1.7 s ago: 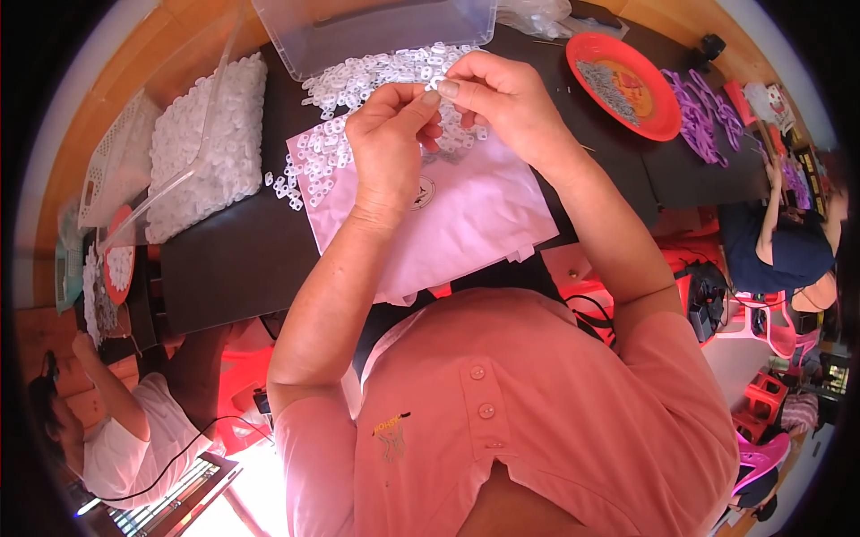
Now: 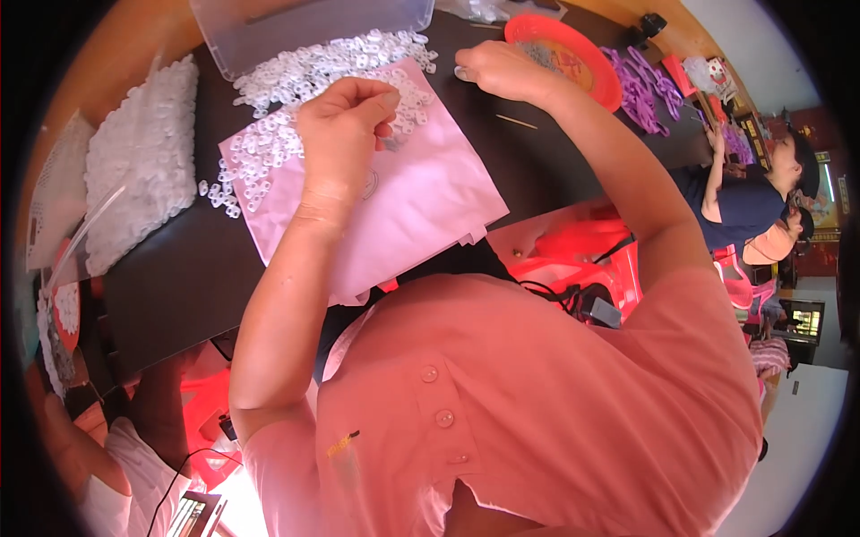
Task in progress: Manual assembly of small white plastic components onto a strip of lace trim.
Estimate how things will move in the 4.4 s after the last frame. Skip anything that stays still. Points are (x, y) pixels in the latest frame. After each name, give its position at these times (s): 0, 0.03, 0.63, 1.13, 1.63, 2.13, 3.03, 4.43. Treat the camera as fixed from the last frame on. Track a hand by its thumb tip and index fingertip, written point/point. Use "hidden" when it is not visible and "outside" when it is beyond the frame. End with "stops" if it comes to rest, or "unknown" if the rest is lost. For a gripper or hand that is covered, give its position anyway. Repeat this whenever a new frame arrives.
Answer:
white plastic cord lock: (460, 71) (455, 70) (425, 104) (429, 110) (129, 36) hidden hidden hidden
left hand: (392, 97)/(393, 97) (393, 99)/(393, 97) (427, 122)/(424, 93) (441, 127)/(425, 105) (137, 42)/(118, 40) (155, 154)/(131, 152) (305, 187)/(307, 183) (309, 187)/(307, 181)
right hand: (458, 73)/(471, 71) (456, 72)/(471, 70) (436, 96)/(443, 113) (442, 102)/(442, 118) (450, 39)/(441, 62) (375, 92)/(379, 93) (378, 123)/(378, 119) (374, 143)/(374, 138)

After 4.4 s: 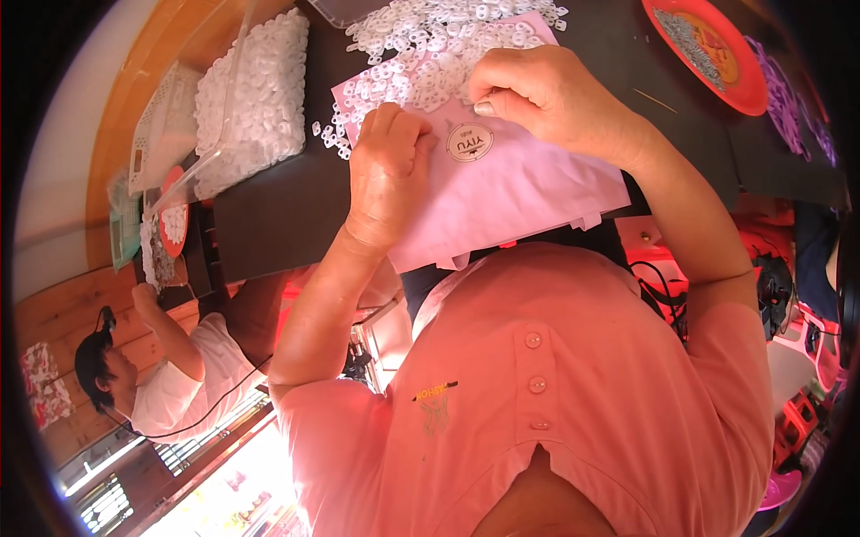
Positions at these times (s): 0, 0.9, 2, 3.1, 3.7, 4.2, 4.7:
left hand: (426, 136)/(423, 131) (462, 126)/(452, 113) (399, 118)/(398, 123) (456, 73)/(455, 69) (451, 80)/(452, 76) (456, 80)/(457, 79) (453, 87)/(453, 84)
right hand: (492, 102)/(492, 97) (489, 101)/(479, 88) (486, 84)/(479, 80) (492, 66)/(484, 59) (489, 75)/(479, 72) (492, 73)/(481, 66) (480, 78)/(474, 75)

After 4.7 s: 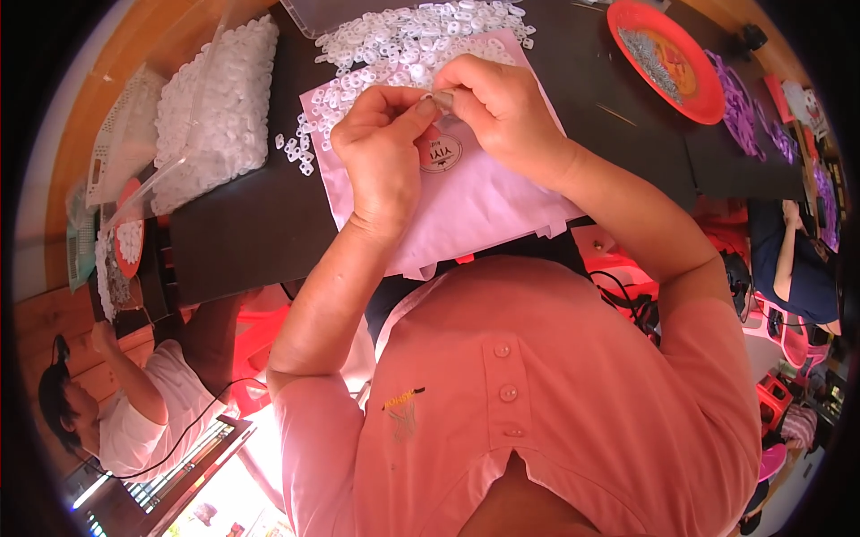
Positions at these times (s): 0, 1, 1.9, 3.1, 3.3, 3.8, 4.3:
white plastic cord lock shell: hidden hidden hidden hidden (401, 83) (426, 57) (427, 59)
small white plastic insert: (431, 97) (432, 97) (415, 75) hidden hidden (399, 62) (406, 64)
left hand: (425, 101)/(425, 98) (430, 99)/(430, 104) (416, 90)/(422, 99) (342, 76)/(356, 71) (353, 74)/(364, 72) (390, 73)/(398, 77) (401, 78)/(410, 81)
right hand: (453, 92)/(447, 89) (444, 99)/(446, 105) (487, 20)/(472, 14) (381, 147)/(372, 138) (402, 90)/(391, 77) (433, 55)/(414, 42) (434, 56)/(417, 45)

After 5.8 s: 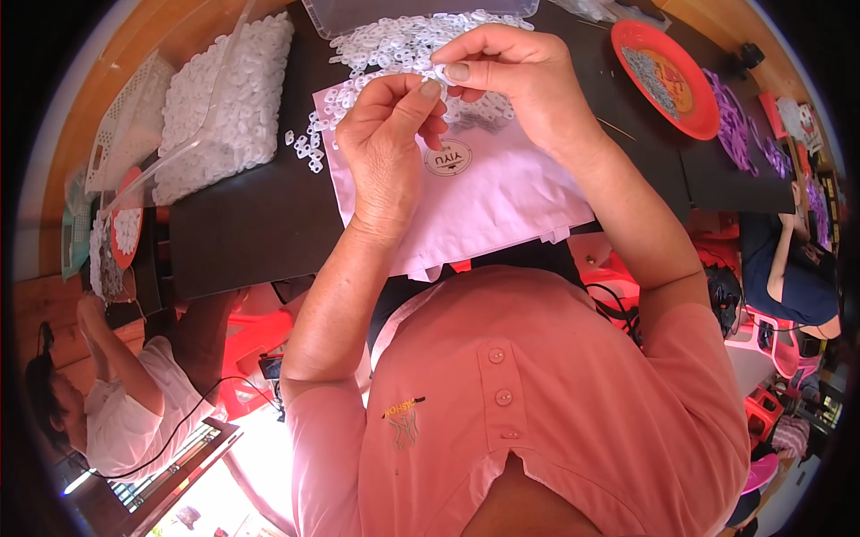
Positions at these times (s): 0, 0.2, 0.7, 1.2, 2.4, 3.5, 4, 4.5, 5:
white plastic cord lock shell: (442, 74) (440, 76) (436, 75) (430, 78) (430, 82) (433, 81) (439, 80) (557, 62) (569, 77)
right hand: (454, 70)/(440, 60) (451, 74)/(440, 63) (449, 70)/(433, 63) (438, 81)/(436, 84) (440, 85)/(440, 92) (441, 85)/(443, 93) (447, 76)/(447, 82) (558, 61)/(560, 59) (576, 79)/(582, 73)

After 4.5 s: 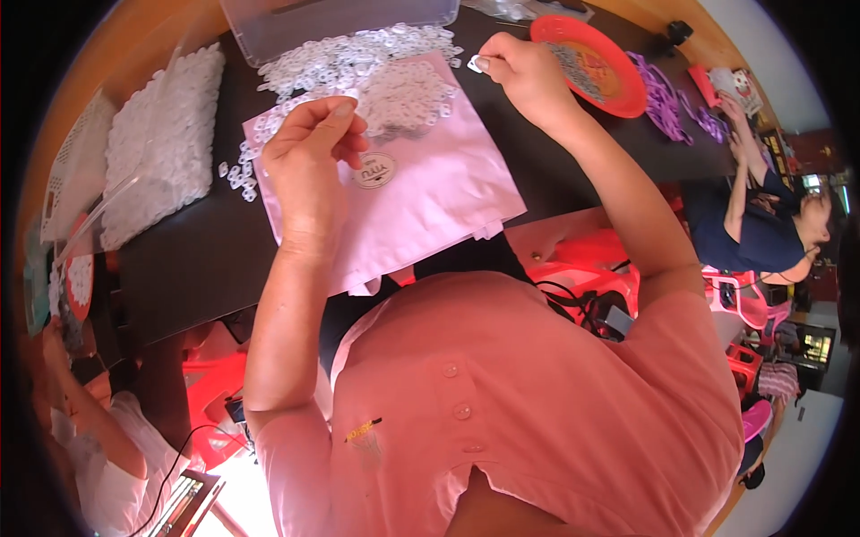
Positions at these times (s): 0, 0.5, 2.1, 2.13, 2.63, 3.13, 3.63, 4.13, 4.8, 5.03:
white plastic cord lock shell: (476, 63) (490, 78) (460, 87) (450, 94) (409, 124) (408, 124) (412, 134) (409, 129) (409, 124) (401, 126)
left hand: (342, 106)/(350, 105) (349, 107)/(357, 108) (397, 121)/(393, 108) (406, 125)/(398, 106) (414, 142)/(400, 116) (415, 143)/(402, 117) (419, 148)/(406, 136) (423, 143)/(404, 129) (417, 142)/(400, 123) (408, 139)/(394, 131)
right hand: (476, 62)/(479, 60) (497, 78)/(503, 72) (458, 85)/(476, 92) (451, 92)/(466, 99) (413, 106)/(425, 121) (418, 118)/(426, 129) (426, 119)/(427, 136) (421, 119)/(420, 135) (417, 116)/(420, 127) (414, 118)/(418, 129)

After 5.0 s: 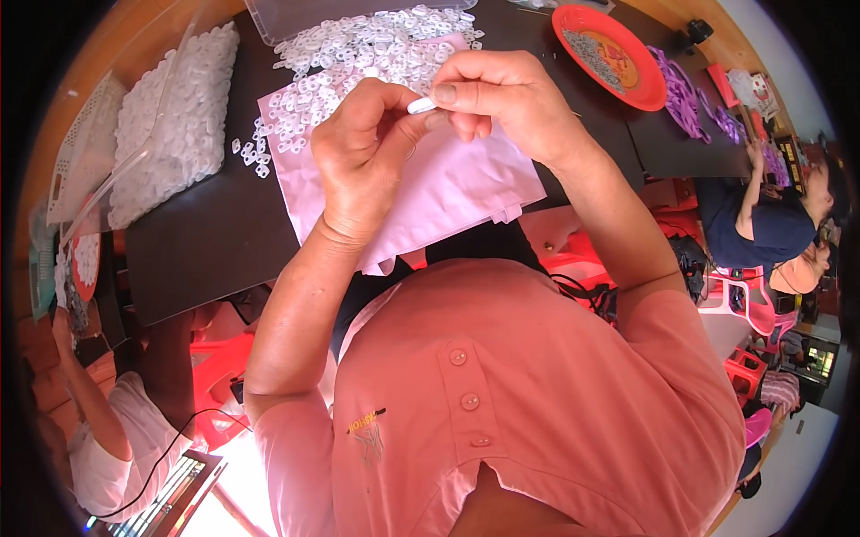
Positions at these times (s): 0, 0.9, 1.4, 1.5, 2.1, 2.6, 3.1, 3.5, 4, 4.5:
white plastic cord lock shell: (422, 105) (420, 106) (427, 103) (427, 102) (421, 110) (414, 88) (412, 93) (411, 91) (335, 74) hidden
left hand: (429, 119)/(414, 109) (434, 120)/(418, 107) (444, 121)/(420, 97) (439, 120)/(417, 97) (431, 121)/(415, 108) (409, 94)/(408, 96) (405, 102)/(403, 82) (405, 102)/(401, 81) (321, 91)/(311, 67) (255, 118)/(254, 105)
right hand: (436, 96)/(440, 108) (431, 95)/(433, 113) (437, 87)/(437, 105) (437, 89)/(436, 106) (430, 91)/(423, 112) (431, 96)/(427, 90) (437, 96)/(431, 83) (433, 93)/(426, 80) (454, 85)/(448, 73) (450, 80)/(445, 73)

